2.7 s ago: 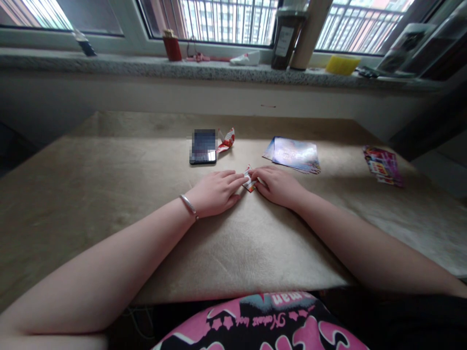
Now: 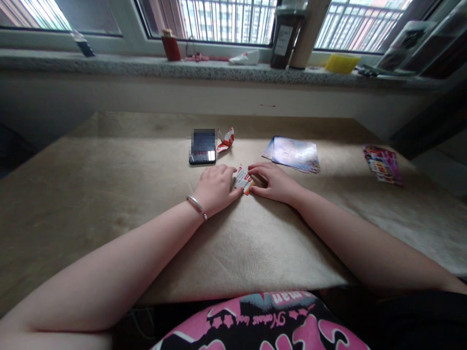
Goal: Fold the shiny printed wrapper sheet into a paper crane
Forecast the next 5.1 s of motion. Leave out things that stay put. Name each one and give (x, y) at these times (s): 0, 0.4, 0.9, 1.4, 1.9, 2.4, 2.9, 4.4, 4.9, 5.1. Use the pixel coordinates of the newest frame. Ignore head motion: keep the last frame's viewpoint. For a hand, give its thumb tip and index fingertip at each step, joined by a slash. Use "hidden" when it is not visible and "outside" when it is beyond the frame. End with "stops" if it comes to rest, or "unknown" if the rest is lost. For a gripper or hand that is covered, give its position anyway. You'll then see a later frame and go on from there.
red and white folded wrapper sheet: (244, 180) (245, 178) (246, 180) (247, 182) (248, 184) (248, 187) (248, 187) (247, 190) (247, 186) (248, 184)
left hand: (242, 188)/(236, 174) (241, 186)/(239, 175) (240, 184)/(242, 183) (239, 184)/(244, 185) (240, 187)/(247, 188) (237, 188)/(243, 189) (236, 188)/(240, 189) (241, 195)/(238, 186) (242, 189)/(241, 184) (240, 185)/(242, 183)
right hand: (250, 189)/(247, 176) (251, 186)/(249, 178) (252, 185)/(250, 184) (253, 183)/(250, 185) (255, 186)/(249, 188) (260, 186)/(253, 189) (266, 187)/(257, 191) (254, 192)/(250, 184) (254, 187)/(254, 186) (257, 185)/(256, 185)

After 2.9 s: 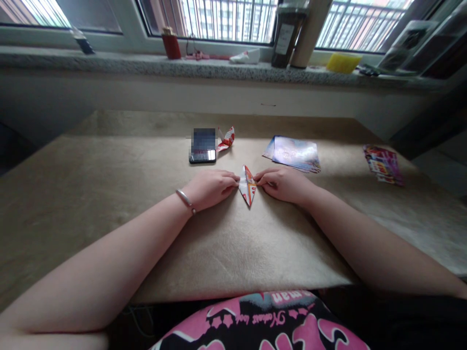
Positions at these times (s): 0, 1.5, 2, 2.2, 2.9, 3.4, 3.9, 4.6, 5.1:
red and white folded wrapper sheet: (247, 186) (246, 188) (246, 184) (247, 183) (247, 197) (245, 189) (249, 191) (245, 189) (244, 187)
left hand: (235, 187)/(239, 188) (240, 193)/(237, 185) (241, 187)/(240, 182) (239, 184)/(241, 182) (243, 203)/(246, 199) (236, 187)/(241, 192) (245, 198)/(248, 196) (240, 186)/(239, 187) (243, 188)/(239, 179)
right hand: (265, 186)/(256, 190) (253, 191)/(249, 183) (253, 186)/(253, 185) (256, 183)/(255, 184) (254, 197)/(251, 199) (252, 195)/(248, 192) (253, 187)/(248, 184) (250, 189)/(254, 183) (249, 188)/(248, 173)

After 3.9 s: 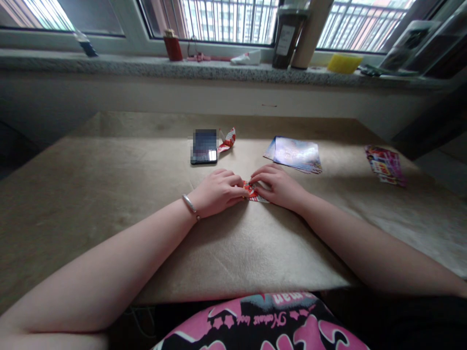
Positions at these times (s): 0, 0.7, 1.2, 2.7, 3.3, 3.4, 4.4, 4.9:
left hand: (247, 199)/(249, 197) (241, 188)/(240, 189) (244, 190)/(240, 180) (240, 185)/(241, 183) (240, 185)/(245, 187) (241, 186)/(245, 187) (239, 188)/(243, 189) (239, 189)/(244, 189)
right hand: (255, 188)/(250, 186) (252, 190)/(255, 185) (251, 190)/(249, 175) (251, 185)/(247, 184) (252, 185)/(245, 186) (252, 186)/(245, 187) (257, 186)/(249, 189) (259, 186)/(252, 191)

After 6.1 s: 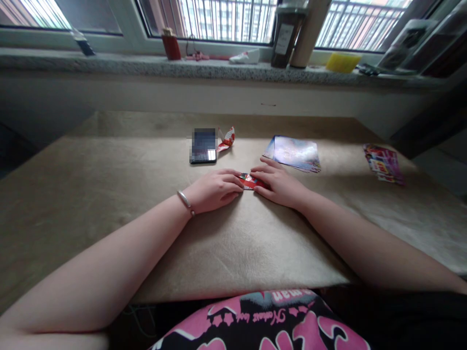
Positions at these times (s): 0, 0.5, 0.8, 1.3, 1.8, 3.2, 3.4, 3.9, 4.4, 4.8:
left hand: (238, 193)/(245, 194) (240, 197)/(248, 195) (239, 196)/(249, 189) (234, 187)/(233, 190) (239, 185)/(239, 185) (238, 189)/(241, 188) stops
right hand: (255, 189)/(249, 176) (253, 185)/(246, 177) (255, 186)/(248, 187) (255, 186)/(252, 187) (247, 189)/(245, 188) (251, 185)/(254, 188) stops

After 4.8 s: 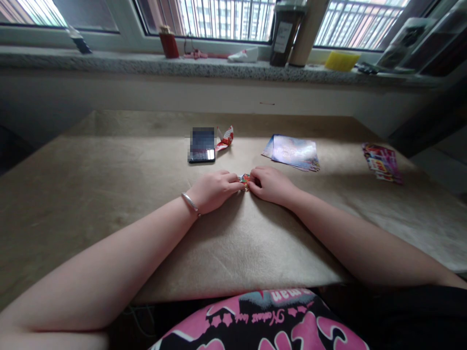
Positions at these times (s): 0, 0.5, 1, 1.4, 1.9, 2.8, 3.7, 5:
left hand: (238, 190)/(242, 189) (239, 189)/(243, 188) (239, 189)/(243, 188) (240, 190)/(243, 189) (238, 190)/(243, 189) (233, 190)/(238, 191) (228, 190)/(233, 193) (230, 190)/(235, 189)
right hand: (249, 183)/(253, 187) (248, 184)/(254, 186) (248, 184)/(253, 186) (252, 186)/(246, 190) (255, 187)/(248, 190) (259, 188)/(253, 191) (265, 188)/(259, 191) (264, 187)/(259, 190)

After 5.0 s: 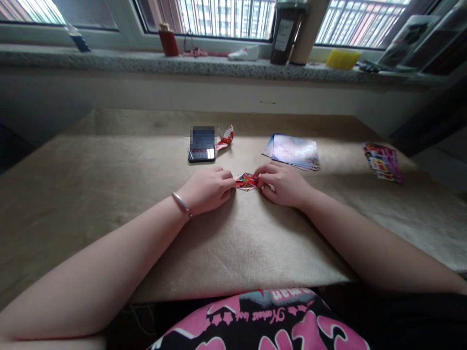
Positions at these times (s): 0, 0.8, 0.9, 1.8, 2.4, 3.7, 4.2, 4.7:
left hand: (230, 189)/(235, 188) (241, 191)/(241, 186) (243, 195)/(241, 186) (244, 199)/(243, 187) (242, 189)/(237, 190) (243, 189)/(236, 190) (242, 191)/(242, 192) (238, 191)/(244, 189)
right hand: (264, 186)/(259, 189) (256, 191)/(247, 194) (256, 193)/(247, 195) (251, 191)/(246, 189) (249, 190)/(246, 188) (246, 191)/(247, 189) (246, 188)/(250, 188) (250, 186)/(252, 188)

